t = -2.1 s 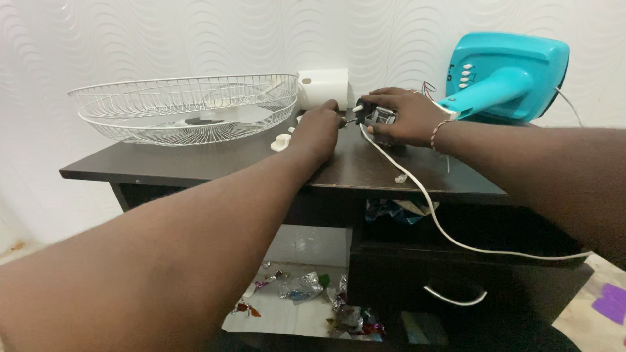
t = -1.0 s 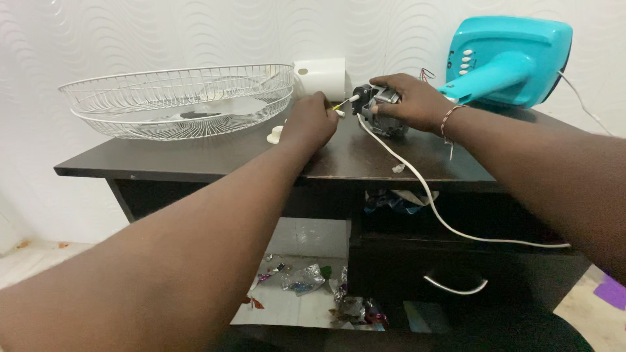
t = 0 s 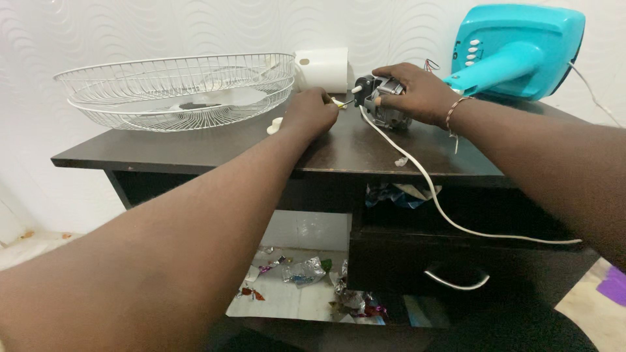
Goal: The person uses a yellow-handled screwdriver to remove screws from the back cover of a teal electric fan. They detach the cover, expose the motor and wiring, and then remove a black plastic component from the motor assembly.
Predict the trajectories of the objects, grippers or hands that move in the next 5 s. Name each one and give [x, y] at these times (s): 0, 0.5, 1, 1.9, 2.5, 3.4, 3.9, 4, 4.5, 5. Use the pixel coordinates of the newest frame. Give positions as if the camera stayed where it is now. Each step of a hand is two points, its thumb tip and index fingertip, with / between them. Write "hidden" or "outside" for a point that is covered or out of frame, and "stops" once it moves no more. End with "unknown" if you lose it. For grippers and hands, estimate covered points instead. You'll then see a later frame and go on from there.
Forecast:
left hand: [329, 106]/[327, 104] [329, 106]/[328, 104] [327, 108]/[334, 102] [335, 106]/[330, 107] [338, 104]/[329, 108] [343, 106]/[340, 113] [342, 111]/[341, 105] [343, 106]/[335, 104] [344, 106]/[338, 108] [349, 109]/[333, 108]

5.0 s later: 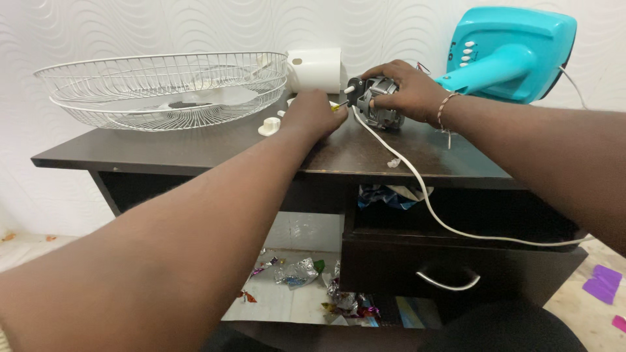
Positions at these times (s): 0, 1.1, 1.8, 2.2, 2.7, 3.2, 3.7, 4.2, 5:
yellow-handled screwdriver: [336, 108] [336, 106] [337, 105] [334, 107] [323, 84] [343, 93] stops
left hand: [342, 110]/[326, 108] [336, 108]/[328, 109] [332, 104]/[321, 108] [331, 115]/[327, 107] [328, 95]/[318, 88] [341, 97]/[336, 98] [343, 94]/[337, 98] [343, 94]/[339, 98] [348, 97]/[346, 95]

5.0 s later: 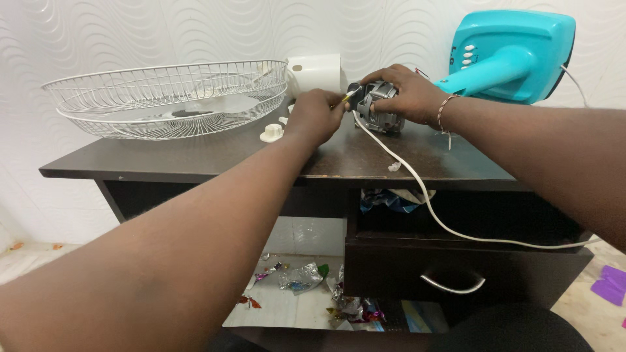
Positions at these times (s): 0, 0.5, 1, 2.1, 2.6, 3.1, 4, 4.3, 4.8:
yellow-handled screwdriver: [346, 98] [346, 97] [341, 95] [340, 101] [346, 96] [346, 97] [341, 106] stops
left hand: [347, 103]/[346, 101] [340, 93]/[330, 91] [342, 98]/[337, 94] [347, 95]/[334, 104] [346, 97]/[338, 101] [341, 93]/[335, 117] [330, 109]/[324, 111] stops
right hand: [376, 114]/[364, 85] [377, 115]/[363, 87] [377, 113]/[365, 86] [378, 114]/[365, 87] [377, 113]/[379, 66] [376, 112]/[371, 82] stops

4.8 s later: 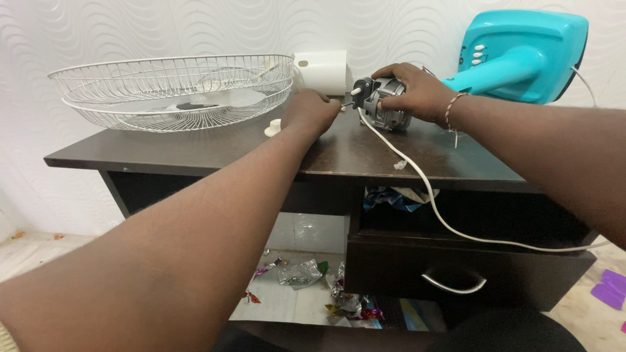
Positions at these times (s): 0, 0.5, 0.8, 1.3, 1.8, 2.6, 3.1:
yellow-handled screwdriver: [342, 106] [337, 109] [343, 107] [336, 114] [338, 119] [329, 125] [322, 129]
left hand: [336, 104]/[330, 109] [343, 112]/[335, 105] [341, 105]/[334, 109] [333, 119]/[326, 115] [333, 121]/[326, 114] [328, 108]/[322, 105] [316, 101]/[315, 101]
right hand: [382, 110]/[376, 81] [381, 110]/[375, 81] [380, 110]/[375, 82] [381, 110]/[375, 83] [379, 110]/[377, 78] [475, 50]/[456, 67] [449, 62]/[436, 81]

